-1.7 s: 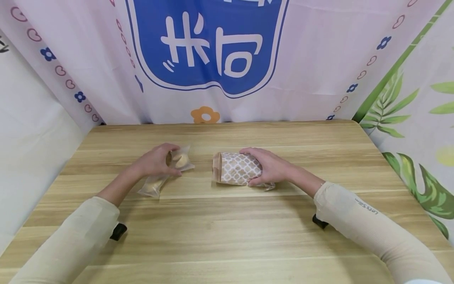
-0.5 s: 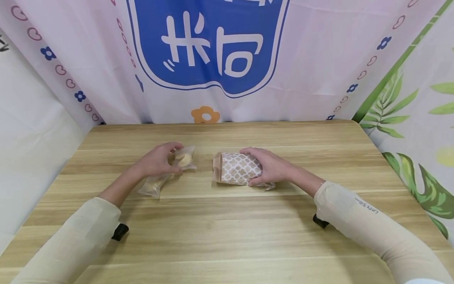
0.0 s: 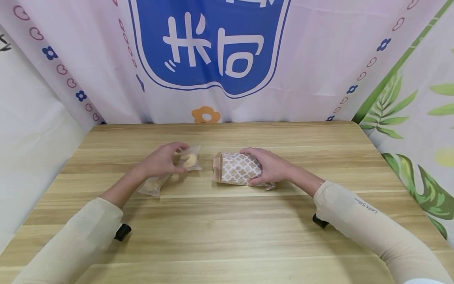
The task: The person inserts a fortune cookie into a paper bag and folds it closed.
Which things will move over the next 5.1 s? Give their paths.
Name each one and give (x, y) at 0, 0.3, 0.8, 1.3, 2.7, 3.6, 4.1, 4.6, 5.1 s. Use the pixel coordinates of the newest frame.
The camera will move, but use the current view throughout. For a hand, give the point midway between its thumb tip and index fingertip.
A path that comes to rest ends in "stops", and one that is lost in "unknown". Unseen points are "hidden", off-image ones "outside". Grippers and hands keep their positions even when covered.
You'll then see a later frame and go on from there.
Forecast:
fortune cookie in clear wrapper: (190, 160) (192, 160) (197, 162) (202, 163) (208, 167) (216, 166) (217, 166) stops
left hand: (182, 159) (184, 159) (189, 161) (193, 162) (204, 165) (208, 166) stops

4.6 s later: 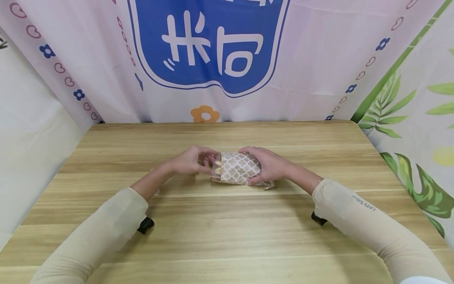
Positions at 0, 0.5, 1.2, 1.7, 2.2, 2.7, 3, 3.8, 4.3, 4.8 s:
left hand: (210, 164) (209, 164) (215, 167) (216, 168) (217, 169) (216, 168) (211, 166) (187, 162) (170, 165) (161, 168)

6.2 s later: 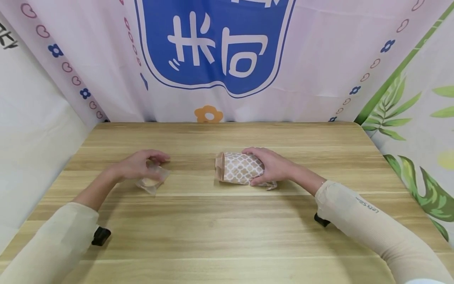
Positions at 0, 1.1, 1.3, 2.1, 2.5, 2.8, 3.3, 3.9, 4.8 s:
fortune cookie in clear wrapper: (152, 181) (167, 165) (166, 165) (165, 165) (165, 164) (166, 165) (168, 166) (171, 167) (175, 166)
left hand: (162, 168) (166, 151) (167, 154) (161, 165) (160, 164) (160, 163) (162, 165) (165, 166) (169, 165)

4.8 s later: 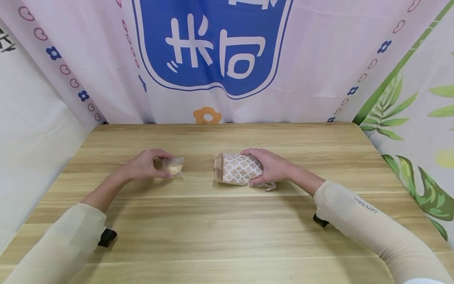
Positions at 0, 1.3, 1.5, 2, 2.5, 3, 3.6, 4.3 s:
fortune cookie in clear wrapper: (174, 167) (196, 165) (200, 166) (209, 166) (213, 166) stops
left hand: (168, 167) (188, 164) (192, 165) (202, 165) (206, 166) (206, 167) (211, 166) (210, 166)

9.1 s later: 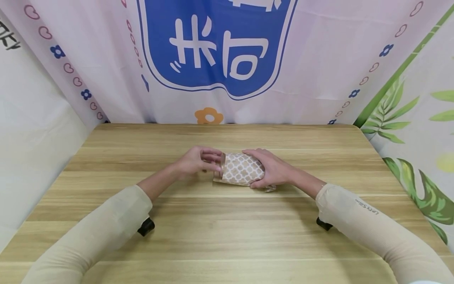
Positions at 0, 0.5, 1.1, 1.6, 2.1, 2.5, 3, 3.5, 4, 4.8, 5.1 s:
patterned brown paper bag: (244, 170) (244, 170) (245, 170) (245, 169) (245, 170) (244, 170) (242, 168) (240, 159) (235, 150) (233, 158) (233, 159)
left hand: (215, 161) (216, 163) (220, 163) (221, 164) (219, 163) (211, 162) (200, 157) (214, 167) (230, 148) (224, 146) (224, 147)
right hand: (240, 169) (240, 169) (239, 169) (240, 169) (240, 169) (240, 169) (239, 166) (237, 158) (231, 147) (237, 149) (239, 149)

